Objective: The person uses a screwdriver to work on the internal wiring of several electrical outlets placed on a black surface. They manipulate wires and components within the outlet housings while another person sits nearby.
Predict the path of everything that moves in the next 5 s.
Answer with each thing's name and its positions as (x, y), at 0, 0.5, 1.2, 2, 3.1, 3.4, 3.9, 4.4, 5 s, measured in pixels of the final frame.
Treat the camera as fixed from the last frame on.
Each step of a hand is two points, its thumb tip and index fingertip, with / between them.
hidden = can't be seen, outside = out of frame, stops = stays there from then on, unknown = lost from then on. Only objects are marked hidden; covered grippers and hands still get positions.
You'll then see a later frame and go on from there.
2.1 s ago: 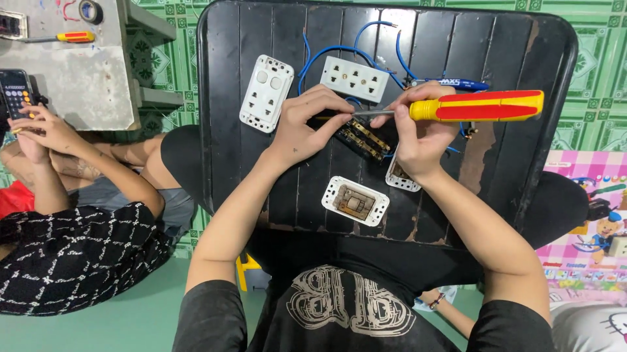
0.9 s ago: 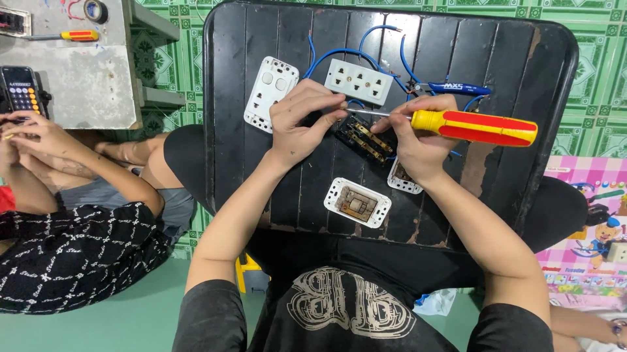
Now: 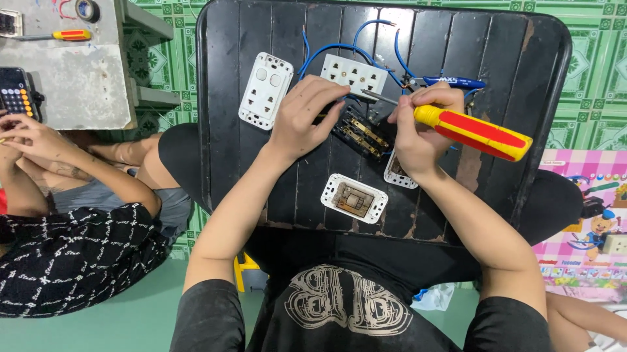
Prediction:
yellow and red screwdriver: (458, 127) (453, 123) (446, 102) (386, 58) (410, 55) (401, 60) (401, 70) (462, 19) (445, 23)
white triple socket cover: (354, 76) (351, 76) (350, 77) (337, 73) (343, 74) (340, 75) (344, 78) (354, 74) (365, 104)
left hand: (344, 97)/(352, 88) (345, 103)/(351, 92) (355, 112)/(357, 94) (351, 110)/(352, 92) (352, 110)/(355, 96) (352, 109)/(354, 95) (330, 89)/(336, 64) (326, 90)/(330, 71) (357, 113)/(347, 94)
right hand: (404, 94)/(419, 100) (401, 90)/(413, 96) (395, 83)/(408, 83) (370, 80)/(361, 67) (370, 78)/(363, 73) (369, 81)/(361, 86) (368, 86)/(366, 83) (398, 64)/(399, 56) (395, 67)/(400, 61)

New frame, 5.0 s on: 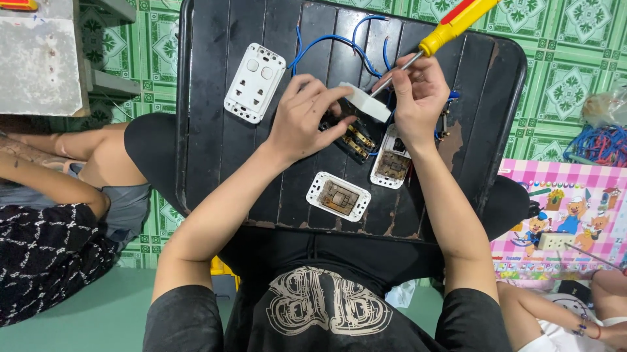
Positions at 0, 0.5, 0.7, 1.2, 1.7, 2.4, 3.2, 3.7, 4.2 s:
yellow and red screwdriver: (444, 33) (440, 36) (431, 37) (432, 44) (443, 45) (450, 58) (444, 47) (449, 44) (438, 113)
white triple socket cover: (365, 103) (362, 107) (356, 112) (352, 110) (350, 104) (349, 90) (351, 97) (349, 95) (338, 79)
left hand: (355, 111)/(350, 92) (360, 117)/(355, 89) (358, 117)/(357, 92) (351, 113)/(356, 94) (345, 108)/(348, 98) (347, 109)/(346, 86) (348, 106)/(346, 88) (336, 91)/(343, 91) (302, 73)/(313, 59)
right hand: (396, 69)/(399, 65) (392, 75)/(396, 69) (385, 78)/(389, 74) (379, 84)/(389, 80) (380, 84)/(391, 80) (378, 86)/(383, 85) (383, 82)/(393, 81) (403, 70)/(407, 69) (385, 76)/(390, 77)

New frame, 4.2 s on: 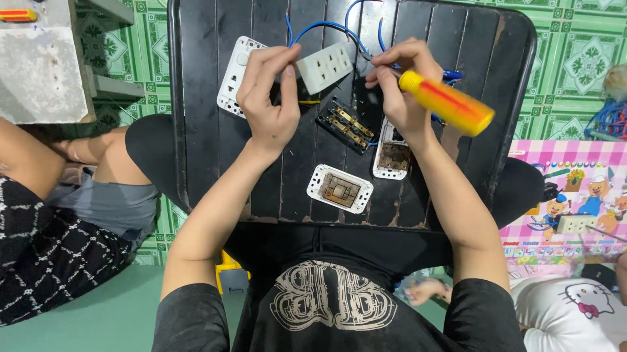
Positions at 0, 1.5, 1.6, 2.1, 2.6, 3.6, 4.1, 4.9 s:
yellow and red screwdriver: (434, 97) (445, 102) (447, 100) (450, 95) (453, 96) (457, 103) stops
left hand: (286, 65)/(297, 48) (339, 90)/(347, 79) (338, 88)/(348, 76) (342, 94)/(351, 86) (341, 94)/(349, 88) (344, 106)/(348, 97) (344, 107)/(344, 102) (344, 100)/(347, 95)
right hand: (376, 61)/(381, 61) (391, 81)/(380, 82) (394, 79)/(383, 82) (393, 80)/(384, 82) (394, 76)/(386, 83) (408, 66)/(399, 72) (405, 68)/(395, 73) (403, 70)/(393, 74)

